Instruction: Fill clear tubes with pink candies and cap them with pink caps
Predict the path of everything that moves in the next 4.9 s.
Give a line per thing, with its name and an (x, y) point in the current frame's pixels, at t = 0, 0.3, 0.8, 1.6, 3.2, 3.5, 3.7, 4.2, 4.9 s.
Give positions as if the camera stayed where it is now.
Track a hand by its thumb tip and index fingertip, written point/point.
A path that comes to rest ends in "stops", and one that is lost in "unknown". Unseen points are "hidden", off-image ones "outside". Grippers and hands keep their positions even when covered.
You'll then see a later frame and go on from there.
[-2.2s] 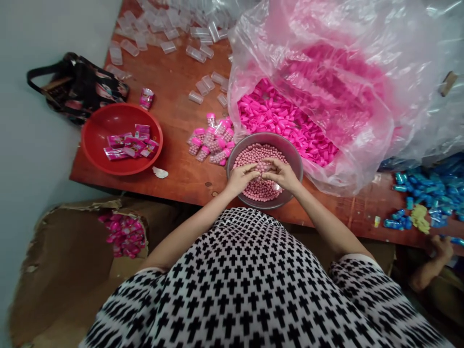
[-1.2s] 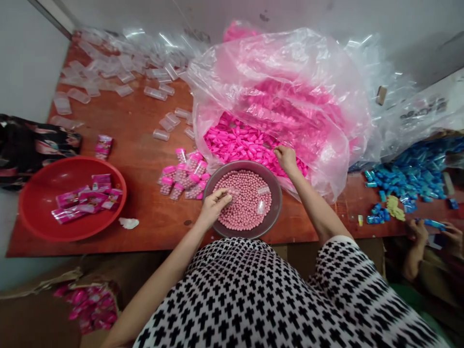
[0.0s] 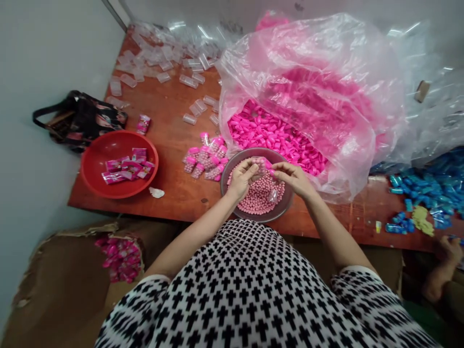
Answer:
clear plastic tube: (259, 165) (261, 173) (259, 174) (251, 177) (209, 149) (204, 158) hidden hidden hidden
pink cap: (268, 165) (270, 171) (266, 172) (257, 175) (218, 149) (207, 155) (215, 163) hidden hidden
clear plastic tube: (277, 181) (277, 181) (277, 181) (277, 181) (277, 181) (277, 181) (277, 181) (269, 176) (257, 177)
left hand: (260, 165)/(260, 162) (263, 171)/(262, 167) (260, 174)/(261, 170) (252, 176)/(256, 172) (209, 154)/(212, 147) (204, 158)/(206, 152) (214, 163)/(217, 158) (254, 185)/(255, 177) (247, 181)/(245, 179)
right hand: (272, 174)/(270, 169) (270, 176)/(269, 169) (268, 179)/(261, 172) (259, 180)/(256, 175) (250, 143)/(246, 145) (254, 126)/(254, 128) (260, 163)/(259, 165) (264, 178)/(269, 176) (260, 178)/(256, 175)

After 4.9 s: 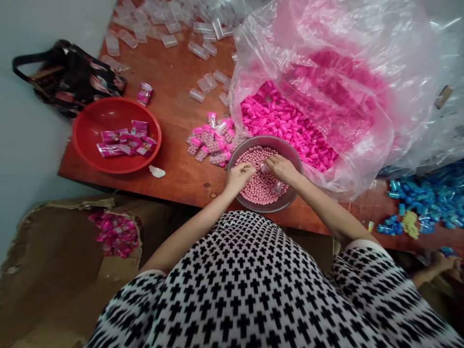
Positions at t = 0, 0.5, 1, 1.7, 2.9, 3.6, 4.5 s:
clear plastic tube: (264, 167) (253, 173) (261, 171) (264, 163) (267, 162) (263, 169) (262, 165)
pink cap: hidden hidden hidden hidden (299, 144) (281, 164) (268, 161)
left hand: (256, 170)/(253, 168) (245, 174)/(244, 163) (259, 169)/(258, 164) (263, 166)/(265, 161) (270, 157)/(270, 153) (269, 168)/(269, 163) (263, 163)/(265, 158)
right hand: (268, 168)/(263, 165) (251, 182)/(248, 170) (264, 175)/(264, 170) (279, 164)/(272, 162) (299, 145)/(301, 141) (282, 165)/(279, 155) (273, 165)/(267, 158)

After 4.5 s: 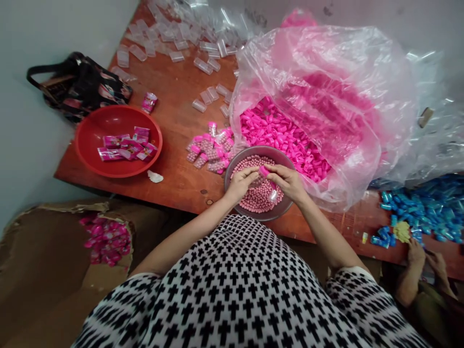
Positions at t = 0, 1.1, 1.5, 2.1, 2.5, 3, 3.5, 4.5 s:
clear plastic tube: (259, 175) (253, 177) (218, 145) hidden hidden hidden hidden hidden
clear plastic tube: (274, 195) (274, 195) (274, 195) (270, 194) (266, 191) (265, 182) (251, 183) (252, 175)
left hand: (260, 173)/(262, 168) (253, 176)/(256, 172) (223, 151)/(221, 141) (251, 178)/(255, 173) (263, 193)/(266, 190) (251, 186)/(251, 178) (247, 185)/(249, 175) (259, 175)/(257, 172)
right hand: (269, 176)/(263, 169) (258, 173)/(250, 174) unknown

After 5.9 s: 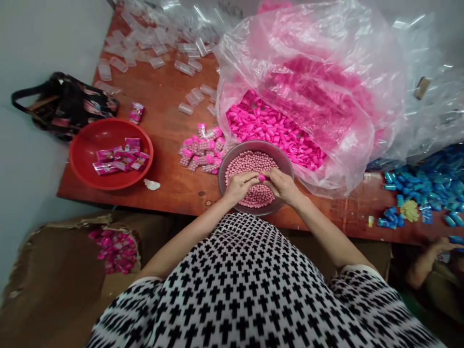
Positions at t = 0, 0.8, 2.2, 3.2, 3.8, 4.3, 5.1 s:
clear plastic tube: (257, 180) (252, 183) (248, 173) (248, 175) (247, 182) (246, 176) (242, 184)
pink cap: (262, 178) (260, 181) (256, 167) hidden hidden hidden hidden
pink cap: hidden hidden (268, 168) (252, 170) (251, 179) (250, 173) (247, 180)
left hand: (260, 179)/(263, 176) (255, 184)/(259, 182) (252, 172)/(253, 165) (249, 174)/(253, 166) (250, 180)/(255, 175) (248, 173)/(250, 167) (244, 182)/(250, 175)
right hand: (264, 182)/(259, 175) (256, 185)/(252, 181) (269, 172)/(262, 168) (257, 174)/(250, 165) (256, 184)/(250, 177) (252, 180)/(248, 169) (247, 178)/(240, 180)

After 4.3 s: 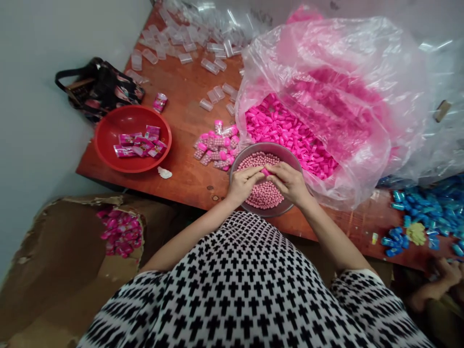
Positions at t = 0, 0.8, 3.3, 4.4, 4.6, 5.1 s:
bunch of empty clear tubes: hidden hidden (233, 38) (272, 200) (266, 191) (266, 191)
left hand: (264, 172)/(266, 166) (259, 179)/(265, 174) (228, 25)/(218, 4) (275, 197)/(277, 191) (248, 181)/(249, 178) (240, 177)/(243, 174)
right hand: (268, 179)/(264, 167) (263, 176)/(255, 177) (243, 28)/(250, 35) (261, 171)/(261, 169) (261, 176)/(262, 172) (264, 156)/(265, 155)

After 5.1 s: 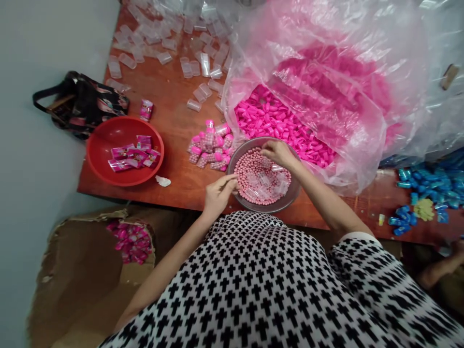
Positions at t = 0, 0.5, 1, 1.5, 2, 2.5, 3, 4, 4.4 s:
clear plastic tube: hidden hidden (251, 165) (256, 170) (267, 174) (265, 174) (268, 174) (271, 178) (266, 176)
left hand: (236, 180)/(239, 176) (234, 178)/(239, 172) (237, 174)/(239, 171) (256, 169)/(255, 162) (266, 176)/(262, 170) (267, 176)/(266, 169) (271, 175)/(271, 169) (276, 184)/(278, 181) (268, 180)/(269, 178)
right hand: (259, 152)/(261, 151) (262, 164)/(266, 159) (251, 165)/(252, 166) (258, 173)/(256, 167) (272, 168)/(267, 165) (315, 159)/(312, 160) (318, 161)/(316, 160) (279, 187)/(277, 176) (273, 184)/(268, 170)

